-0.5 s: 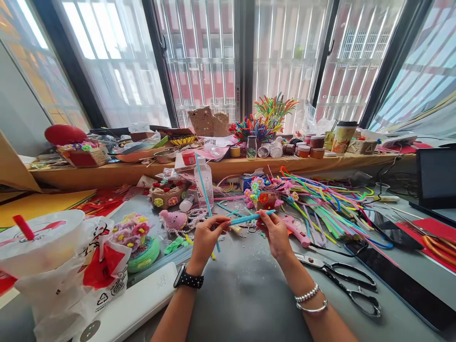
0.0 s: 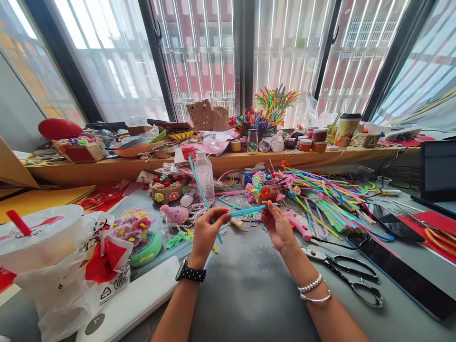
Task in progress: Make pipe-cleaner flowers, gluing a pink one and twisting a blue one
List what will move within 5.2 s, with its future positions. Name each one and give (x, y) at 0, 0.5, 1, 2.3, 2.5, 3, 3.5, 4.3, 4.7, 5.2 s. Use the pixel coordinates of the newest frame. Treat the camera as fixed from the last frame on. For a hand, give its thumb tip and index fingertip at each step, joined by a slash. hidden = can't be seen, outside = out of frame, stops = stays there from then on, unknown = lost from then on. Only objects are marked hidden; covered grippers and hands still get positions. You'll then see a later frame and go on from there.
straight blue pipe cleaner: (205, 200) (212, 203) (213, 203) (211, 200) (213, 201) (212, 200) (207, 201) (205, 205) (201, 203) (217, 206)
folded blue pipe cleaner: (249, 210) (253, 216) (261, 219) (243, 219) (245, 219) (247, 220) (251, 219) (247, 223) (247, 222) (242, 225)
left hand: (231, 215)/(230, 212) (236, 217)/(236, 214) (238, 219)/(237, 213) (235, 218)/(231, 204) (237, 220)/(232, 205) (236, 219)/(230, 205) (234, 216)/(225, 205) (232, 214)/(221, 206) (229, 213)/(217, 206) (235, 215)/(236, 210)
right hand: (269, 204)/(267, 203) (261, 206)/(257, 205) (266, 203)/(262, 205) (245, 221)/(248, 223) (247, 222)/(252, 225) (249, 218)/(251, 222) (247, 225)/(245, 214) (251, 225)/(246, 217) (250, 224)/(243, 220) (245, 228)/(239, 222)

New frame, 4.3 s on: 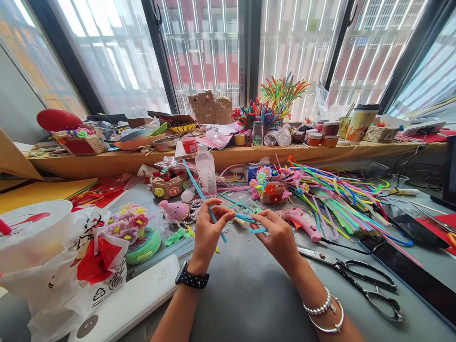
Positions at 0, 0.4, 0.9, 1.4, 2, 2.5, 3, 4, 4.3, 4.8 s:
straight blue pipe cleaner: (204, 201) (200, 199) (218, 203) (224, 179) (224, 196) (221, 189) (225, 187) (217, 194) (220, 186) (229, 186)
folded blue pipe cleaner: (251, 221) (250, 220) (245, 224) hidden hidden (224, 219) (226, 219) (224, 218) (226, 219) (230, 223)
folded blue pipe cleaner: hidden hidden hidden (267, 218) (264, 213) (257, 223) (248, 218) (243, 221) stops
left hand: (234, 212)/(223, 203) (230, 211)/(218, 202) (237, 213)/(238, 207) (229, 209)/(233, 200) (236, 211)/(235, 212) (240, 216)/(239, 213) (242, 217)/(242, 208) (237, 214)/(236, 218) (238, 215)/(236, 219) (236, 218)/(234, 225)
right hand: (254, 224)/(249, 215) (253, 223)/(246, 218) (248, 228)/(242, 220) (284, 205)/(266, 213) (275, 205)/(266, 211) (263, 210)/(262, 208) (252, 219)/(248, 219) (246, 225)/(244, 233) (248, 223)/(249, 237) (249, 224)/(249, 233)

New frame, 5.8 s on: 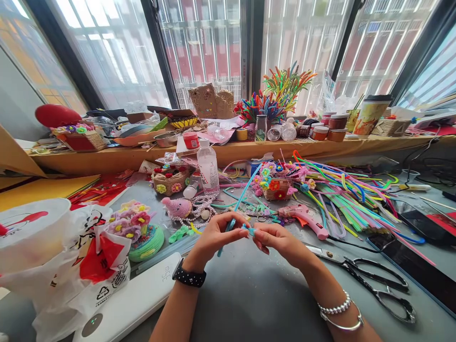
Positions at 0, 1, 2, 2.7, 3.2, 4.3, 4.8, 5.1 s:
straight blue pipe cleaner: (237, 207) (222, 191) (221, 201) (232, 205) (251, 216) (240, 219) (244, 217) (244, 218)
folded blue pipe cleaner: (231, 226) (227, 219) (233, 230) (239, 240) (235, 260) (235, 250) (245, 248) (247, 245)
folded blue pipe cleaner: (250, 231) (250, 221) (258, 212) (247, 227) (247, 250) (250, 233) stops
left hand: (248, 231)/(247, 229) (245, 217)/(243, 219) (233, 206)/(241, 204) (248, 216)/(251, 225) (258, 229)/(256, 249) (250, 234)/(250, 244) (252, 225)/(256, 239) (253, 224)/(262, 238)
right hand: (255, 232)/(261, 251) (256, 223)/(260, 240) (260, 218)/(262, 215) (256, 223)/(253, 226) (258, 223)/(256, 226) (259, 224)/(260, 232) (261, 218)/(261, 222) (262, 217)/(262, 221)

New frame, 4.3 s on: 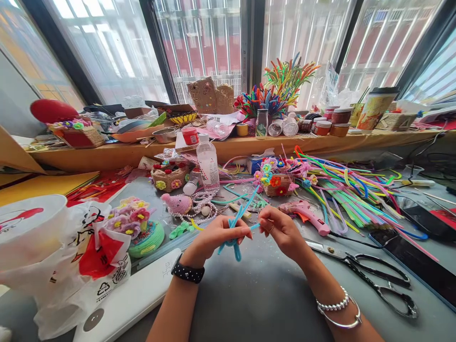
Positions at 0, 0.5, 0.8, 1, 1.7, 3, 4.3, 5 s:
straight blue pipe cleaner: (240, 216) (245, 213) (245, 215) (252, 221) (257, 220) (231, 203) (238, 197) (236, 202)
folded blue pipe cleaner: (236, 247) (245, 245) (248, 241) (248, 248) (248, 249) (243, 218) (251, 224) (250, 221)
folded blue pipe cleaner: (251, 230) (251, 233) (253, 233) (255, 241) (254, 239) (260, 220) stops
left hand: (250, 230)/(250, 241) (253, 222)/(257, 236) (254, 221)/(263, 235) (261, 235)/(269, 251) (263, 240)/(265, 264) (248, 214)/(247, 217) (253, 220)/(254, 220) (256, 221)/(256, 225)
right hand: (260, 220)/(261, 228) (262, 214)/(262, 219) (263, 213)/(262, 218) (260, 217)/(260, 221) (253, 225)/(250, 229) (262, 213)/(258, 212) (258, 214)/(259, 217) (258, 215)/(255, 209)

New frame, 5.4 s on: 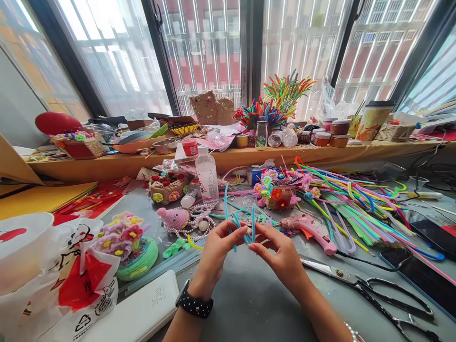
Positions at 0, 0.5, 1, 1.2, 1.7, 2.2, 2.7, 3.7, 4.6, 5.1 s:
straight blue pipe cleaner: (227, 215) (227, 214) (229, 212) (229, 213) (225, 211) (222, 207) (221, 204) (249, 184) (252, 200) (254, 202)
folded blue pipe cleaner: (241, 229) (242, 228) (243, 227) (243, 227) (247, 228) (248, 228) (247, 227) (249, 237) (252, 239) (255, 238)
folded blue pipe cleaner: (253, 226) (250, 230) (249, 232) (248, 229) (251, 231) (253, 230) (251, 229) (253, 237) (255, 239) (257, 238)
left hand: (247, 229)/(248, 228) (249, 231)/(248, 232) (250, 231)/(249, 232) (247, 229)/(246, 230) (244, 226)/(242, 225) (243, 226)/(240, 224) (241, 227)/(237, 228) (252, 239)/(253, 231) (247, 241)/(252, 234) (249, 244)/(254, 241)
right hand: (252, 244)/(247, 225) (250, 248)/(245, 228) (254, 243)/(245, 226) (256, 240)/(246, 225) (258, 239)/(247, 225) (260, 237)/(249, 224) (260, 235)/(250, 222) (261, 238)/(254, 227) stops

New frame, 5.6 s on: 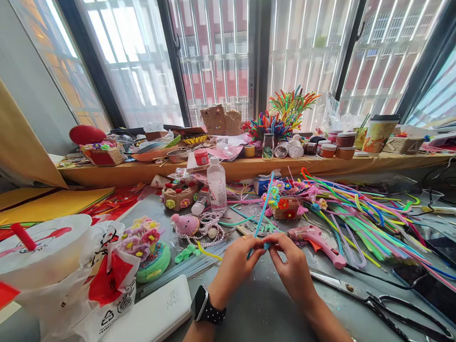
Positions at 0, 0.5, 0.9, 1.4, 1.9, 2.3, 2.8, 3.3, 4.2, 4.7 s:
right hand: (273, 246)/(263, 243) (271, 246)/(263, 243) (270, 246)/(262, 243) (268, 248)/(260, 242) (268, 249)/(260, 243) (270, 246)/(261, 240) (272, 245)/(263, 239) (273, 246)/(265, 243) (269, 246)/(262, 246) (266, 251)/(256, 233)

